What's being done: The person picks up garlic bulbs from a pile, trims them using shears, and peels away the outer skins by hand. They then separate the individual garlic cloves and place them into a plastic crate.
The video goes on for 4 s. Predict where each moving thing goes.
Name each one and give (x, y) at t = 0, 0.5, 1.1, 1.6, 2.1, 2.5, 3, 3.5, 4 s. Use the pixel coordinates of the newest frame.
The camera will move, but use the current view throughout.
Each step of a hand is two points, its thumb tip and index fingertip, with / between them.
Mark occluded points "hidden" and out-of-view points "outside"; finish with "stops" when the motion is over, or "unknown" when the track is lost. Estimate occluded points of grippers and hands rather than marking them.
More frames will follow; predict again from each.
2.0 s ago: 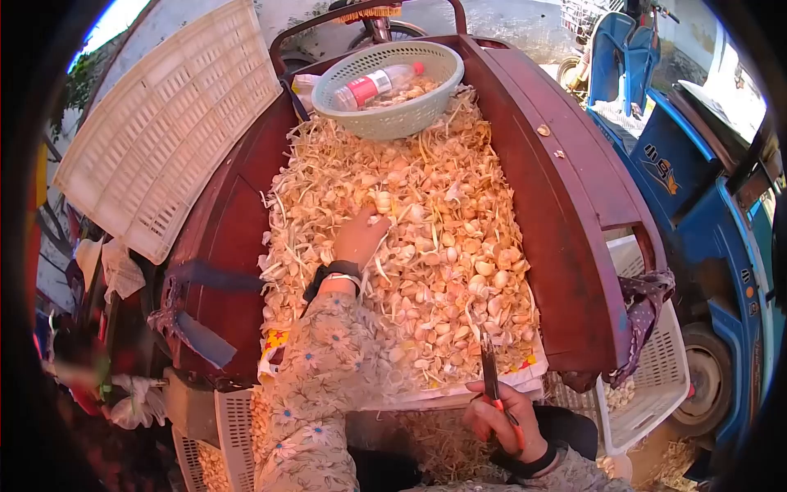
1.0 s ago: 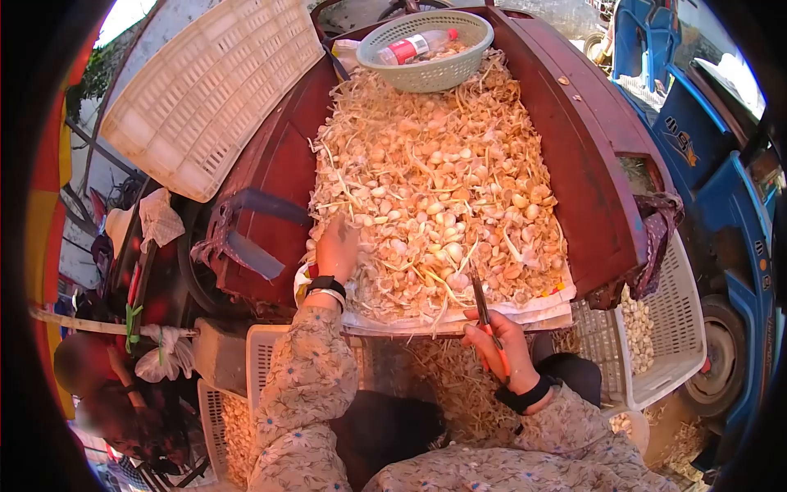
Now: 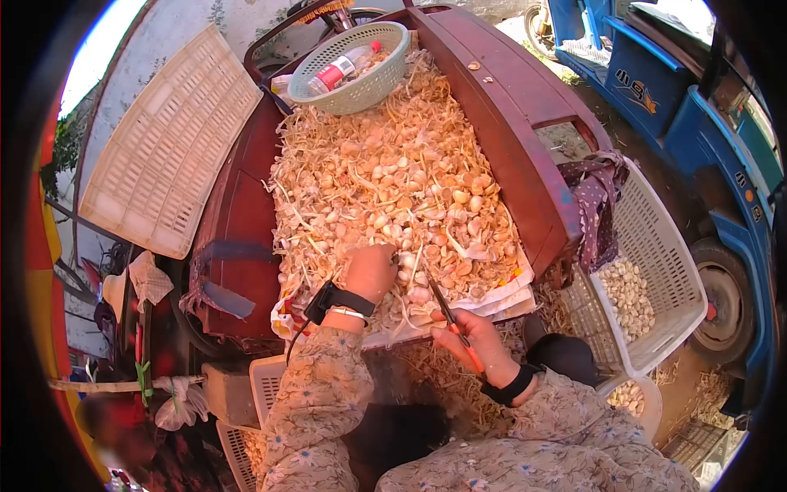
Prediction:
orange-handled shears: (450, 320) (463, 324) (464, 333) (483, 324) (450, 336) (450, 350) (425, 376) (465, 349) (470, 330)
pale garlic clove: hidden hidden hidden hidden (385, 306) (390, 356) (378, 377) (369, 362) hidden
left hand: (395, 267)/(394, 249) (492, 274)/(484, 260) (679, 327)/(693, 284) (412, 274)/(421, 258) (381, 310)/(386, 292) (389, 361)/(392, 344) (386, 380)/(375, 367) (375, 362)/(365, 358) (392, 297)/(383, 294)
right hand: (434, 332)/(433, 321) (451, 329)/(448, 328) (449, 350)/(451, 342) (471, 336)/(468, 329) (440, 356)/(445, 336) (439, 377)/(438, 351) (427, 392)/(424, 368) (453, 361)/(444, 351) (455, 345)/(453, 332)

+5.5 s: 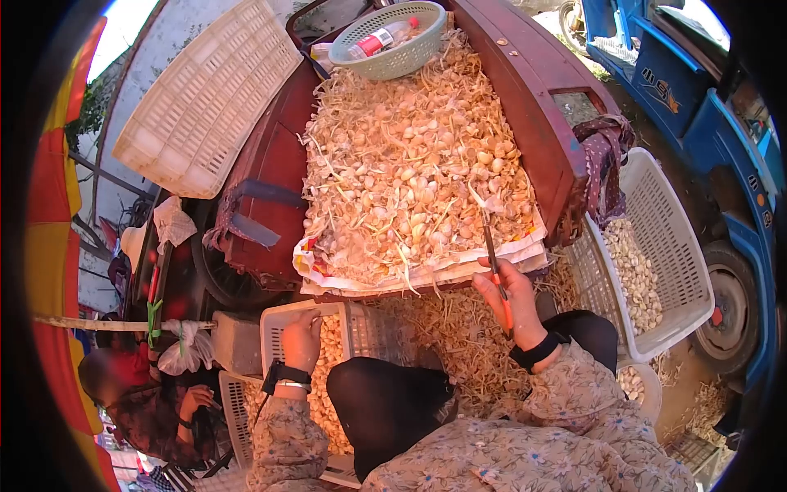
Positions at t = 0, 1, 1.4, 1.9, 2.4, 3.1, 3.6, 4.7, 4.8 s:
orange-handled shears: (493, 264) (478, 270) (475, 270) (449, 255) (439, 288) (491, 280) (487, 267) (506, 267) (502, 270)
garlic clove with long stem: hidden hidden (378, 257) (413, 274) (404, 304) hidden hidden hidden hidden
left hand: (321, 323)/(319, 315) (392, 269)/(399, 246) (383, 262)/(379, 242) (415, 276)/(416, 264) (410, 299)/(414, 300) (396, 257)/(397, 250) (413, 271)/(410, 261) (454, 337)/(447, 350) (452, 334)/(447, 346)
right hand: (476, 279)/(481, 264) (462, 280)/(464, 273) (457, 285)/(461, 276) (431, 263)/(435, 253) (419, 304)/(424, 281) (474, 297)/(475, 279) (469, 282)/(474, 268) (488, 281)/(490, 267) (483, 286)/(486, 269)

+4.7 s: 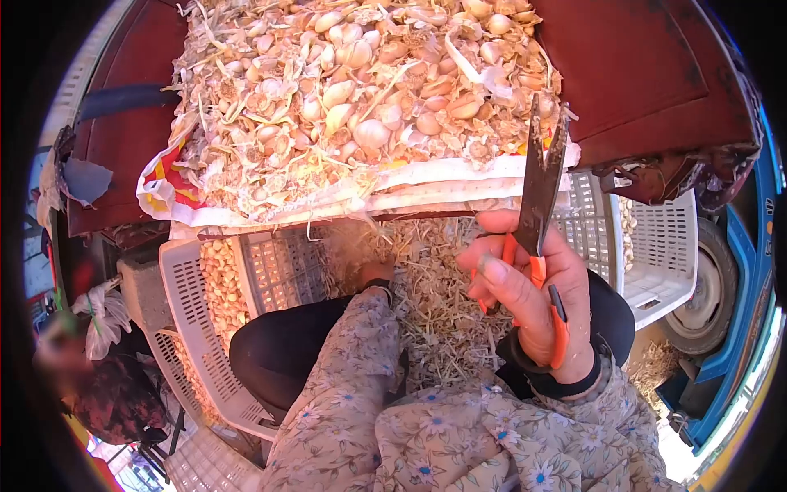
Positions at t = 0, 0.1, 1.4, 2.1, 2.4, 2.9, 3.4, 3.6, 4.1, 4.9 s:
orange-handled shears: (531, 234) (520, 236) (467, 278) (357, 372) (345, 378) (376, 320) (432, 234) (445, 227) (413, 234) (356, 292)
garlic clove with long stem: hidden hidden (386, 320) (262, 381) (258, 387) (219, 395) hidden hidden hidden hidden
left hand: (392, 256)/(383, 270) (389, 251)/(383, 265) (396, 338)/(408, 289) (279, 405)/(267, 349) (272, 404)/(262, 363) (227, 396)/(218, 383) (207, 250)/(200, 235) (271, 138)/(268, 123) (237, 162)/(229, 129) (270, 270)/(247, 225)
right hand: (493, 266)/(489, 217) (478, 268)/(478, 221) (410, 331)/(420, 269) (372, 394)/(364, 355) (361, 396)/(348, 360) (348, 351)/(352, 321) (400, 266)/(400, 240) (410, 252)/(411, 227) (384, 271)/(387, 241) (354, 322)/(364, 270)

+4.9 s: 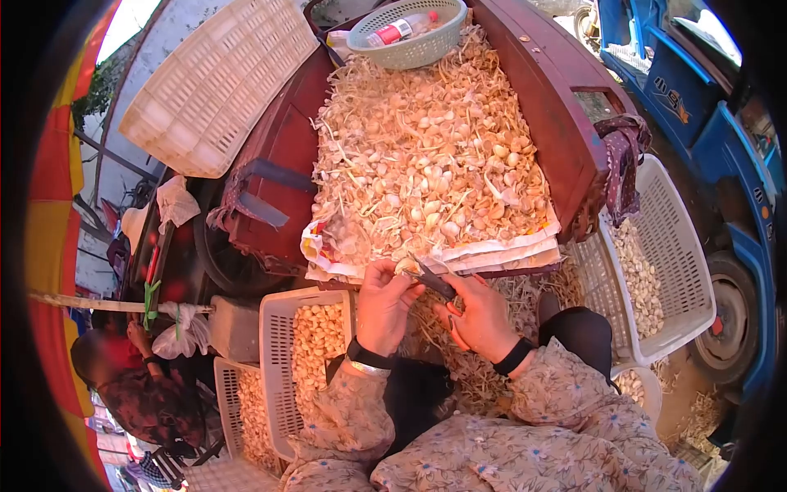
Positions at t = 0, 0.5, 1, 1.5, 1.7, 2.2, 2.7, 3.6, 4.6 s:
orange-handled shears: (444, 290) (441, 301) (439, 316) (465, 285) (467, 274) (466, 272) (471, 275) (447, 290) (473, 268)
small garlic bulb: (406, 267) (398, 290) (394, 304) hidden hidden hidden hidden hidden hidden
left hand: (406, 274)/(397, 255) (404, 291)/(398, 276) (398, 306)/(393, 291) (303, 359)/(295, 345) (359, 279)/(358, 267) (395, 238)/(385, 227) (387, 240)/(377, 220) (408, 263)/(411, 260) (409, 245)/(403, 233)
right hand: (441, 307)/(449, 280) (443, 317)/(444, 294) (434, 329)/(441, 323) (448, 295)/(452, 286) (449, 286)/(454, 276) (450, 286)/(454, 277) (455, 282)/(457, 275) (438, 305)/(436, 286) (455, 282)/(459, 272)

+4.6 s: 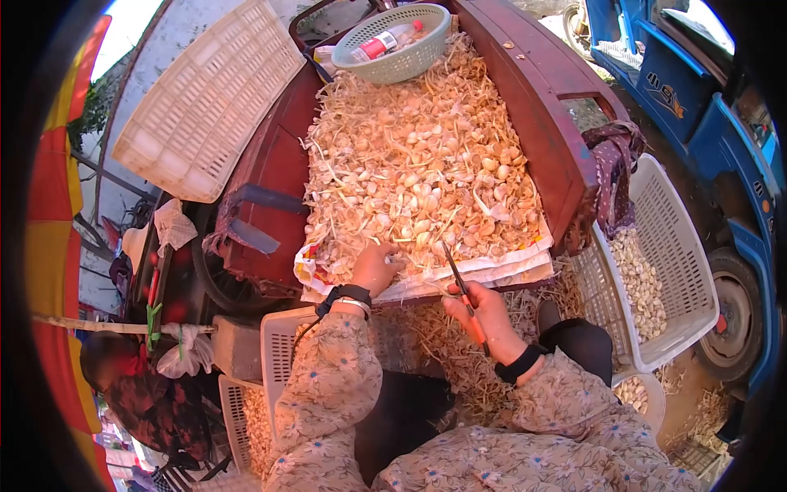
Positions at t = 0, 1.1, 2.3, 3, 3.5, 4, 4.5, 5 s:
orange-handled shears: (462, 289) (415, 331) (470, 278) (453, 281) (431, 278) (471, 260) (429, 301) (437, 290)
garlic clove with loose papery skin: hidden hidden hidden (334, 258) (390, 291) (440, 290) (411, 320) hidden
left hand: (401, 264)/(395, 252) (403, 360)/(404, 353) (369, 248)/(355, 220) (334, 261)/(332, 253) (390, 291)/(388, 277) (411, 366)/(418, 348) (412, 322)/(407, 316) (348, 251)/(350, 238)
right hand: (445, 303)/(449, 293) (404, 352)/(401, 332) (453, 292)/(458, 280) (435, 296)/(441, 283) (409, 298)/(415, 276) (448, 289)/(449, 260) (417, 328)/(413, 302) (423, 308)/(425, 293)

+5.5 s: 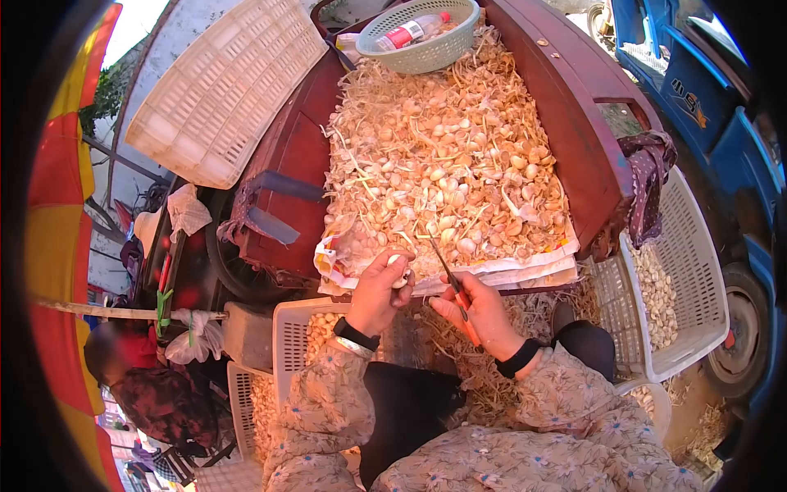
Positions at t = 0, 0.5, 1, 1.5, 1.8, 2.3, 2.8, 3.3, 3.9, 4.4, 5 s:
orange-handled shears: (455, 284) (465, 299) (472, 292) (473, 291) (466, 294) (472, 294) (454, 298) (449, 306) (449, 329) (481, 293) (485, 287)
white garlic clove: (398, 268) (433, 330) (341, 346) hidden hidden hidden hidden hidden hidden hidden hidden
small garlic bulb: hidden hidden hidden hidden hidden hidden (411, 274) (414, 292) (411, 317) hidden hidden
left hand: (401, 258)/(410, 258) (427, 303)/(443, 299) (344, 342)/(350, 341) (308, 409)/(304, 406) (358, 276)/(361, 269) (375, 251)/(373, 243) (395, 272)/(411, 262) (409, 300)/(409, 283) (408, 322)/(404, 306) (314, 395)/(314, 392) (312, 425)/(303, 422)
right hand: (435, 303)/(446, 289) (442, 311)/(448, 287) (452, 307)/(458, 288) (455, 308)/(459, 293) (448, 308)/(453, 294) (453, 305)/(458, 291) (460, 318)/(461, 293) (458, 320)/(453, 294) (444, 343)/(442, 331) (463, 303)/(467, 294) (467, 304)/(472, 295)

